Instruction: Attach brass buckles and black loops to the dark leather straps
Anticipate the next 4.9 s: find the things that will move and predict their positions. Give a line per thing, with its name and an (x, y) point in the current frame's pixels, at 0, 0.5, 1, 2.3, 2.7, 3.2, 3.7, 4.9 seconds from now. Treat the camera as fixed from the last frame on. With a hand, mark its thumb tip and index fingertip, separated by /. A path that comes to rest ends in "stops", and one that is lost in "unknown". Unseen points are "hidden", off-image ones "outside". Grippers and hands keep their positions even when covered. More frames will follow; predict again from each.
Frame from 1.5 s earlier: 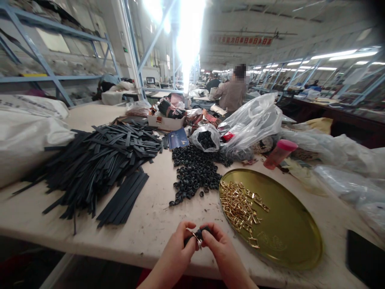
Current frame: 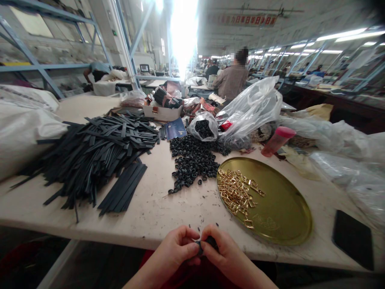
dark leather strap: (199, 248) (198, 256) (196, 235) (166, 221) stops
dark leather strap: hidden hidden hidden (196, 219) (181, 225) (180, 220) (195, 207) (197, 207)
black loop: hidden hidden hidden hidden hidden (200, 184) (201, 200) hidden
left hand: (202, 248)/(198, 240) (201, 249)/(201, 244) (199, 241)/(203, 252) (190, 237)/(186, 238) (181, 204)/(179, 210) (183, 208)/(182, 210) (196, 210)/(195, 217) (196, 210)/(197, 216)
right hand: (202, 244)/(202, 247) (204, 247)/(203, 251) (199, 234)/(195, 236) (218, 195)/(218, 201) (194, 243)/(199, 247) (199, 186)/(196, 185) (206, 199)/(205, 204) (224, 196)/(223, 200)

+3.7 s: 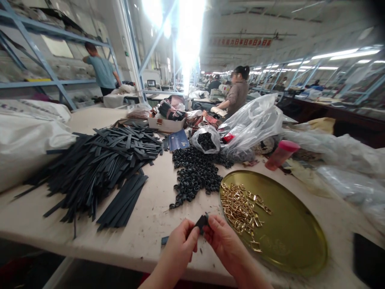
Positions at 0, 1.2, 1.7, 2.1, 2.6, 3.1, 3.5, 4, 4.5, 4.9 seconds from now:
dark leather strap: (199, 226) (200, 224) (207, 238) (201, 237) (198, 239) (202, 247) (206, 265) (207, 256) (201, 243) (195, 217)
brass buckle: hidden (227, 209) (212, 247) (207, 237) (207, 241) (214, 236) (204, 253) (203, 256) hidden hidden
left hand: (199, 229)/(199, 237) (199, 229)/(201, 236) (216, 245)/(210, 247) (210, 239)/(206, 242) (202, 245)/(202, 250) (201, 249)/(203, 261) (208, 267)/(209, 272) (206, 257)/(203, 268) (204, 248)/(199, 249) (194, 221)/(195, 228)
right hand: (210, 217)/(209, 222) (229, 213)/(227, 217) (216, 256)/(211, 259) (203, 259)/(202, 238) (204, 250)/(202, 237) (218, 241)/(216, 233) (208, 258)/(207, 258) (210, 252)/(208, 259) (205, 244)/(204, 253) (208, 192)/(206, 195)

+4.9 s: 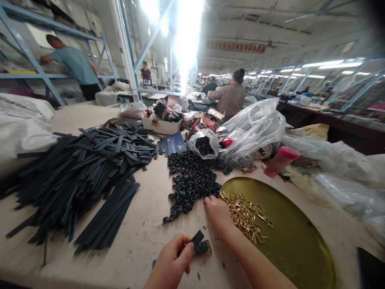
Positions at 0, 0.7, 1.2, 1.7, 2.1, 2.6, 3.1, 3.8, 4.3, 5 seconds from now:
dark leather strap: (194, 242) outside hidden outside outside outside (163, 278) outside stops
dark leather strap: hidden hidden hidden hidden hidden hidden hidden (149, 266) (169, 267) (201, 277)
brass buckle: hidden hidden (196, 276) hidden hidden hidden hidden (210, 247) stops
black loop: (208, 200) (206, 266) outside hidden hidden hidden hidden hidden hidden hidden
black loop: hidden hidden hidden hidden hidden hidden hidden hidden (192, 207) (210, 265)
left hand: (192, 244)/(193, 252) (202, 271)/(203, 274) outside/(198, 273) outside outside outside (147, 215)/(149, 216) (159, 237)/(164, 233) (176, 262)/(181, 251) (201, 287)/outside
right hand: (207, 204)/(205, 207) (210, 267)/(206, 264) (214, 287)/(210, 287) (207, 278)/outside outside outside (190, 239)/(187, 240) (205, 216)/(199, 214) (193, 211)/(191, 209) (213, 266)/(209, 266)

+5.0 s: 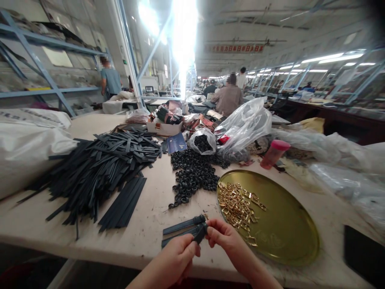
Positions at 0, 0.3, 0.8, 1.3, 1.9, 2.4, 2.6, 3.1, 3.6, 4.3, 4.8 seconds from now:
dark leather strap: (198, 237) (206, 244) (201, 225) (203, 215) (205, 232) (202, 229) (199, 243) (198, 236) (204, 246) (191, 219) (186, 211)
black loop: (205, 229) (203, 246) hidden hidden hidden hidden hidden hidden hidden hidden hidden
brass buckle: hidden hidden (225, 207) (222, 208) (213, 237) (207, 239) (207, 232) (195, 237) (198, 246) hidden hidden
black loop: hidden hidden hidden hidden hidden hidden hidden hidden hidden (205, 184) (197, 210)
left hand: (198, 242)/(200, 254) (202, 253)/(207, 262) (199, 228)/(199, 241) (207, 221)/(206, 229) (210, 237)/(208, 244) (200, 236)/(201, 247) (199, 245)/(201, 256) (197, 241)/(198, 252) (201, 252)/(197, 262) (191, 222)/(193, 228) (189, 211)/(190, 218)
right hand: (206, 228)/(204, 231) (205, 246)/(207, 247) (227, 209)/(227, 211) (223, 205)/(223, 213) (209, 238)/(208, 243) (210, 236)/(209, 235) (210, 231)/(209, 228) (201, 231)/(199, 240) (202, 247)/(203, 252) (207, 185)/(204, 188) (194, 212)/(196, 217)

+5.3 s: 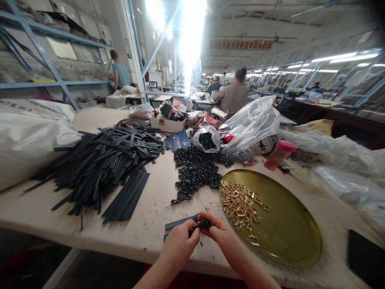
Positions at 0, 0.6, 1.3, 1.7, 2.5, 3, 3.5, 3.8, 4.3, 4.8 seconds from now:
dark leather strap: (197, 227) (200, 229) (205, 234) (215, 260) (204, 257) (211, 268) (209, 278) (207, 265) (195, 236) (171, 223)
brass buckle: hidden hidden (201, 234) (205, 245) (211, 254) (219, 254) hidden hidden hidden hidden
black loop: (204, 224) (206, 225) (209, 232) (214, 245) hidden hidden hidden hidden hidden hidden
left hand: (199, 230)/(199, 238) (206, 231)/(205, 242) (202, 237)/(202, 230) (207, 250)/(208, 241) (208, 256)/(203, 254) (210, 269)/(207, 263) (204, 285)/(214, 274) (202, 276)/(210, 267) (197, 251)/(205, 240) (140, 194)/(138, 193)
right hand: (206, 227)/(199, 215) (211, 218)/(207, 211) (221, 226)/(212, 218) (227, 233)/(217, 227) (208, 259)/(210, 261) (209, 251)/(213, 245) (212, 271)/(208, 279) (210, 270)/(204, 271) (202, 242)/(197, 241) (192, 219)/(190, 215)

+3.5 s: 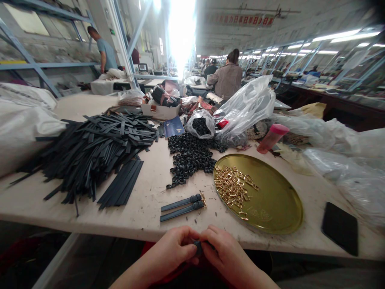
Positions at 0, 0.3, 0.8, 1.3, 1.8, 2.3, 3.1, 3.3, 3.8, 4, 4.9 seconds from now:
dark leather strap: (198, 247) (197, 237) (186, 213) (164, 204) stops
dark leather strap: hidden hidden hidden (133, 172) (136, 179) (189, 211) (180, 207) (179, 206) (179, 217) (184, 226) (192, 217)
black loop: hidden hidden hidden hidden hidden hidden hidden (206, 169) (201, 185) (206, 194) (206, 207)
left hand: (197, 254)/(206, 245) (195, 248)/(203, 240) (190, 228)/(198, 218) (134, 181)/(132, 180) (132, 183)/(130, 183) (179, 226)/(180, 226) (187, 198)/(186, 205) (186, 199)/(186, 204) (185, 215)/(189, 208) (189, 225)/(194, 219) (192, 228)/(198, 228)
right hand: (204, 243)/(200, 249) (202, 242)/(197, 244) (195, 220)/(191, 219) (186, 201)/(185, 198) (194, 200)/(191, 194) (207, 193)/(207, 197) (206, 172)/(207, 173) (205, 171)/(205, 172) (201, 188)/(203, 190) (203, 194)/(207, 200) (207, 206)/(207, 209)

